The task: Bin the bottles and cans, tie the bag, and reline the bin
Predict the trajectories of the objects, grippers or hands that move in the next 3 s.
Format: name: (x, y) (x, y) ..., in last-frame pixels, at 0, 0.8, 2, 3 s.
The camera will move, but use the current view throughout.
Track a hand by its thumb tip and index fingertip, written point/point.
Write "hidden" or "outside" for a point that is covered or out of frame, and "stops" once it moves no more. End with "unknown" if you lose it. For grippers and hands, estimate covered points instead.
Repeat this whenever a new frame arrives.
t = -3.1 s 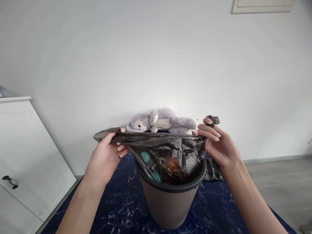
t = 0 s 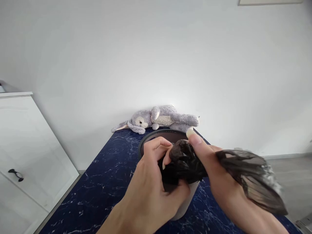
filled black trash bag: (183, 166) (175, 164) (164, 160) (165, 157)
left hand: (181, 174)/(172, 146) (159, 153)/(165, 165) (152, 135)/(152, 141) (139, 126)/(136, 135)
right hand: (184, 141)/(167, 152) (179, 155)/(176, 150) (182, 158)/(175, 154) (193, 140)/(197, 148)

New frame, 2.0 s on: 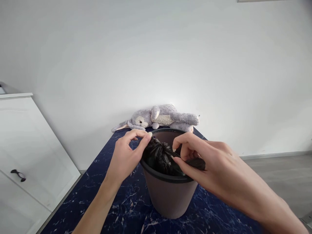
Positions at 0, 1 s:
left hand: (151, 135)/(151, 141) (138, 126)/(135, 134)
right hand: (181, 157)/(174, 153) (193, 139)/(197, 147)

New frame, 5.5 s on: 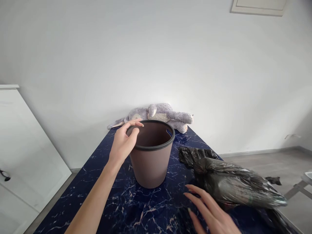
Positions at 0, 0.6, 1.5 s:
empty black bin liner: (196, 156) (196, 156) (183, 129)
left hand: (139, 129)/(143, 128) (147, 135)/(148, 131) (150, 130)/(152, 124)

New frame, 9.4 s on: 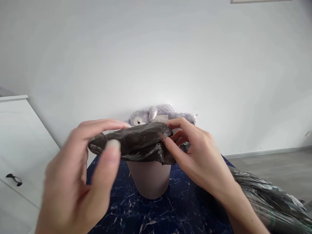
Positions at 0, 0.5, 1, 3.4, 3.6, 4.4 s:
empty black bin liner: (139, 143) (143, 146) (147, 164) (149, 161) (148, 162) (157, 146)
left hand: (115, 143)/(119, 125) (115, 134)/(115, 136) (107, 127)/(107, 132) (122, 155)/(124, 151) (118, 127)/(115, 123) (145, 161)/(131, 126)
right hand: (164, 137)/(162, 130) (162, 152)/(171, 134) (157, 223)/(170, 220) (179, 147)/(175, 148) (178, 127)/(173, 121) (166, 154)/(168, 149)

